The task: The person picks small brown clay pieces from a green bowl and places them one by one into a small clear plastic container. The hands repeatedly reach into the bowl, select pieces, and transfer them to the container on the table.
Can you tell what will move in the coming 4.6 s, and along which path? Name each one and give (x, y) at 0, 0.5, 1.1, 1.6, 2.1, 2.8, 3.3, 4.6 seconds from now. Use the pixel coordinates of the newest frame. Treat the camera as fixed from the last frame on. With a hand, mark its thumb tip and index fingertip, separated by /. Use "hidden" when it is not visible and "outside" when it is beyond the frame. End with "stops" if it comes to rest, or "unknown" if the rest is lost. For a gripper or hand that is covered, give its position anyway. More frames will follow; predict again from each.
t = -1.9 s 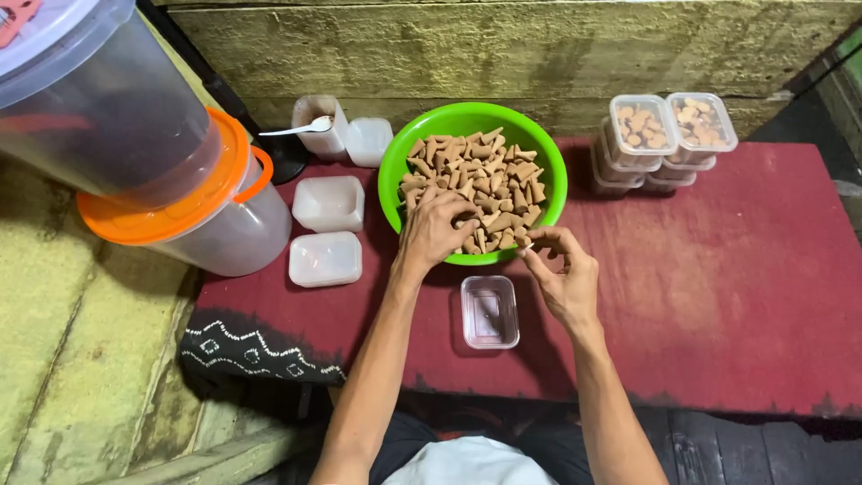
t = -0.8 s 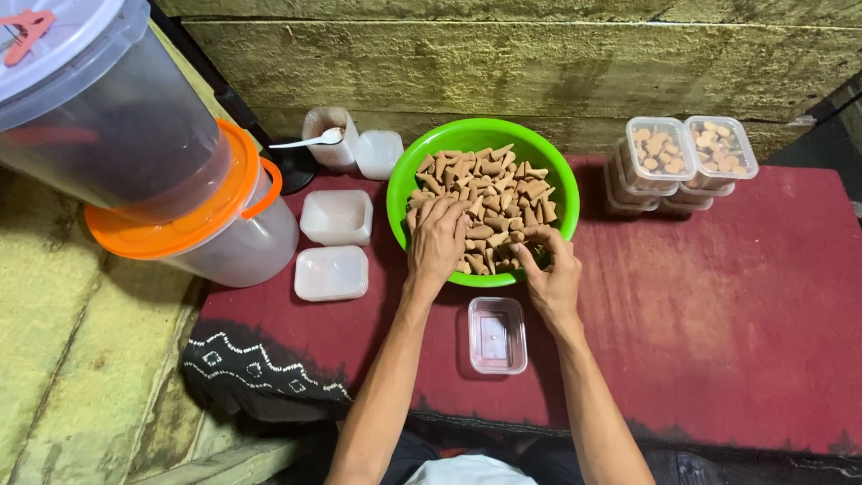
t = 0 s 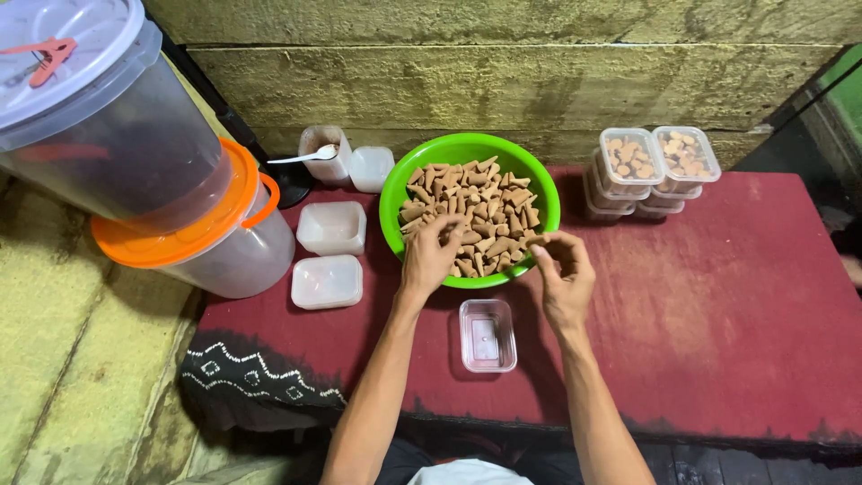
brown clay cone: (533, 241) (550, 278) (540, 283) (534, 290) (536, 291) (539, 287) (541, 287) (513, 316)
left hand: (462, 233)/(467, 220) (469, 219)/(474, 212) (473, 224)/(483, 215) (467, 221)/(465, 214) (456, 222)/(450, 216) (446, 214)/(450, 207) (449, 218)/(448, 211) (467, 324)/(469, 317)
right hand: (530, 247)/(544, 234) (549, 283)/(558, 272) (539, 290)/(547, 278) (534, 296)/(542, 283) (531, 294)/(540, 286) (534, 293)/(541, 285) (532, 293)/(541, 285) (510, 325)/(515, 303)

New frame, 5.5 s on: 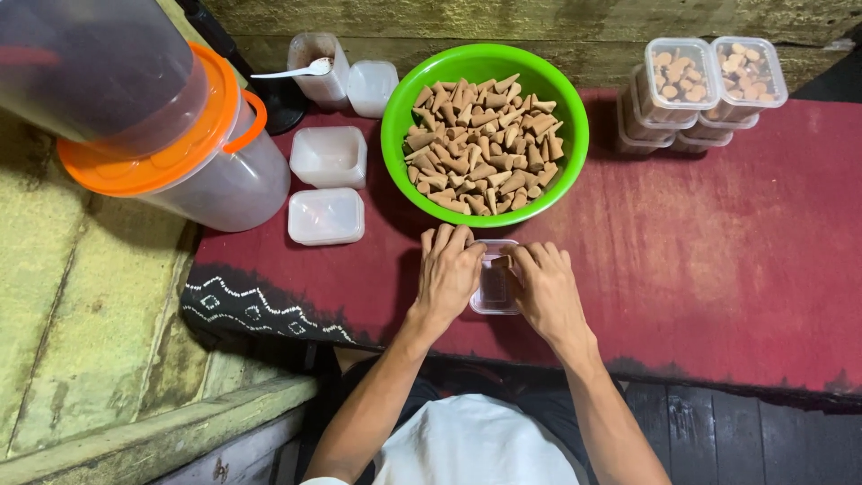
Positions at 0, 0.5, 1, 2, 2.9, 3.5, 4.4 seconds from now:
left hand: (477, 259)/(479, 255) (475, 261)/(480, 253) (477, 261)/(480, 253) (478, 258)/(479, 254) (478, 255)/(480, 250) (478, 254)/(482, 249) (496, 196)/(501, 183)
right hand: (515, 272)/(506, 254) (501, 264)/(504, 260) (496, 265)/(499, 265) (498, 264)/(496, 256) (497, 261)/(497, 253) (496, 262)/(496, 251) (509, 179)/(508, 173)

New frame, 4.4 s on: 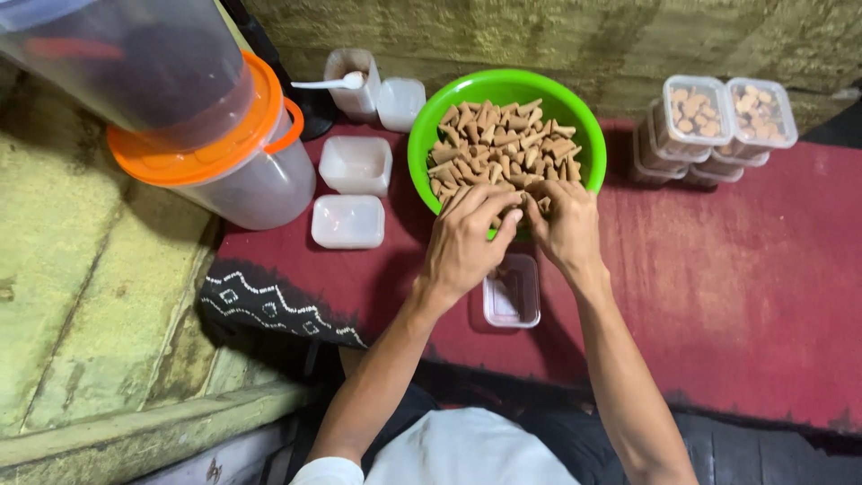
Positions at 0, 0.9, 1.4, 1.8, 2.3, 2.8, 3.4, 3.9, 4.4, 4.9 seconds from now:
brown clay cone: hidden hidden hidden hidden hidden (502, 156) (500, 168) (523, 177) (529, 173) (540, 192)
brown clay cone: hidden hidden hidden hidden hidden hidden hidden hidden (453, 120) (496, 205)
left hand: (516, 214)/(522, 202) (463, 169)/(466, 162) (461, 168)/(466, 162) (462, 169)/(467, 164) (461, 167)/(465, 163) (503, 178)/(491, 159) (488, 180)/(491, 169) (455, 134)/(460, 121) (460, 118)/(465, 116) (486, 211)/(491, 201)
right hand: (526, 199)/(526, 194) (512, 142)/(512, 108) (506, 133)/(503, 125) (503, 142)/(503, 137) (495, 136)/(492, 134) (504, 159)/(505, 152) (498, 174)/(496, 162) (524, 179)/(530, 170) (526, 180)/(533, 169) (533, 196)/(540, 184)

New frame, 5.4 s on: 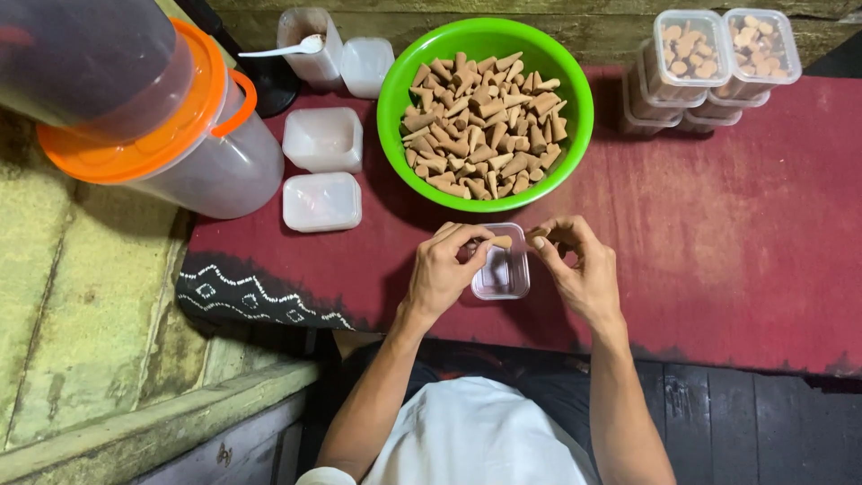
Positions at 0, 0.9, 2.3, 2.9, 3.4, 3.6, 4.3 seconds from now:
brown clay cone: (535, 234) (528, 241) (516, 241) (514, 236) stops
left hand: (488, 243)/(491, 236) (498, 239)/(507, 236) (500, 239)/(502, 237) (498, 239)/(503, 234) (497, 239)/(502, 230) (496, 239)/(502, 231) (458, 207)/(461, 199)
right hand: (534, 242)/(541, 227) (530, 247)/(534, 235) (522, 253)/(524, 236) (523, 250)/(515, 237) (525, 253)/(518, 233) (522, 251)/(517, 230) (524, 217)/(525, 207)

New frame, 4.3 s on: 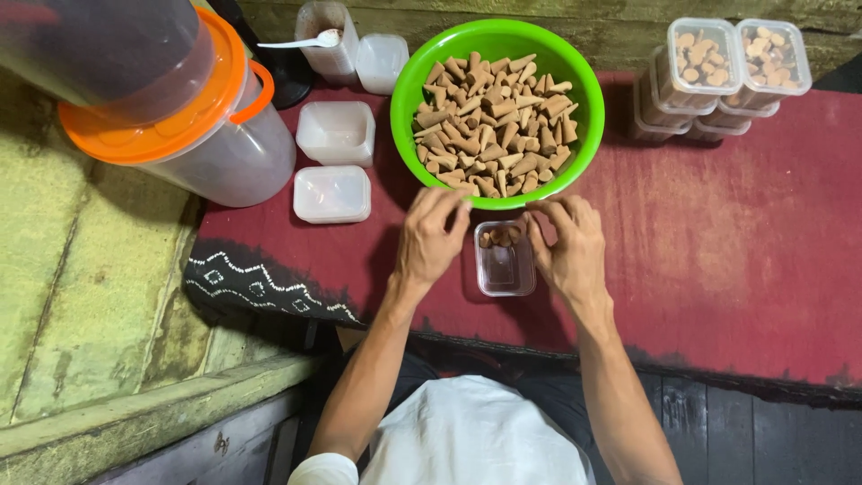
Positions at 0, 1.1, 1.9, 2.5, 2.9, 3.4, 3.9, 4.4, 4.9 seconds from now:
left hand: (465, 204)/(468, 196) (441, 165)/(434, 158) (476, 141)/(482, 123) (477, 142)/(475, 125) (477, 143)/(475, 125) (476, 145)/(475, 127) (476, 140)/(474, 123) (474, 142)/(471, 125) (466, 137)/(463, 121)
right hand: (530, 216)/(531, 207) (549, 131)/(553, 129) (550, 132)/(553, 130) (552, 133)/(554, 132) (552, 133)/(554, 132) (551, 119)/(554, 111) (508, 76)/(503, 63) (476, 108)/(473, 89) (492, 92)/(498, 86)

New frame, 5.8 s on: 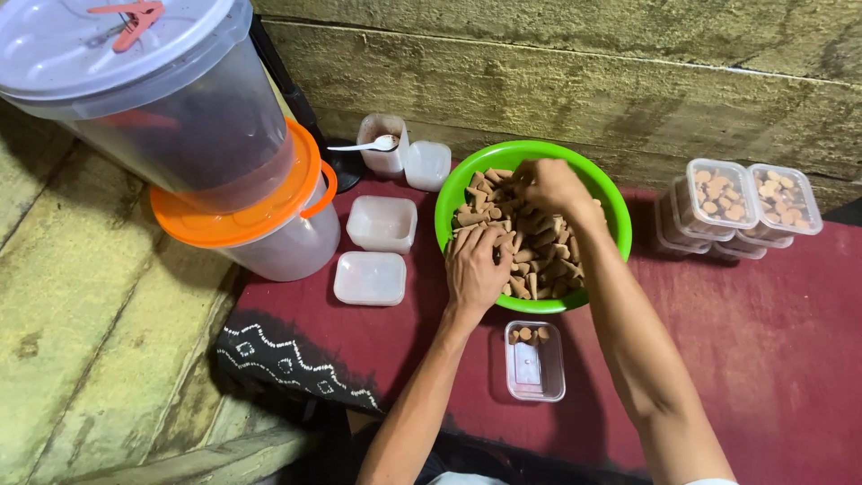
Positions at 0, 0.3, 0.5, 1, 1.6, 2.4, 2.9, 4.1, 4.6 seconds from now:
left hand: (504, 248)/(503, 235) (505, 246)/(504, 235) (506, 246)/(504, 233) (508, 245)/(505, 233) (509, 246)/(506, 234) (511, 245)/(507, 231) (512, 244)/(510, 224) (502, 205)/(508, 197) (514, 198)/(520, 188)
right hand: (521, 190)/(517, 184) (537, 194)/(532, 192) (540, 194)/(534, 190) (532, 201)/(532, 191) (523, 196)/(532, 195) (569, 246)/(564, 231) (578, 258)/(574, 249) (541, 181)/(533, 165) (555, 190)/(553, 185)

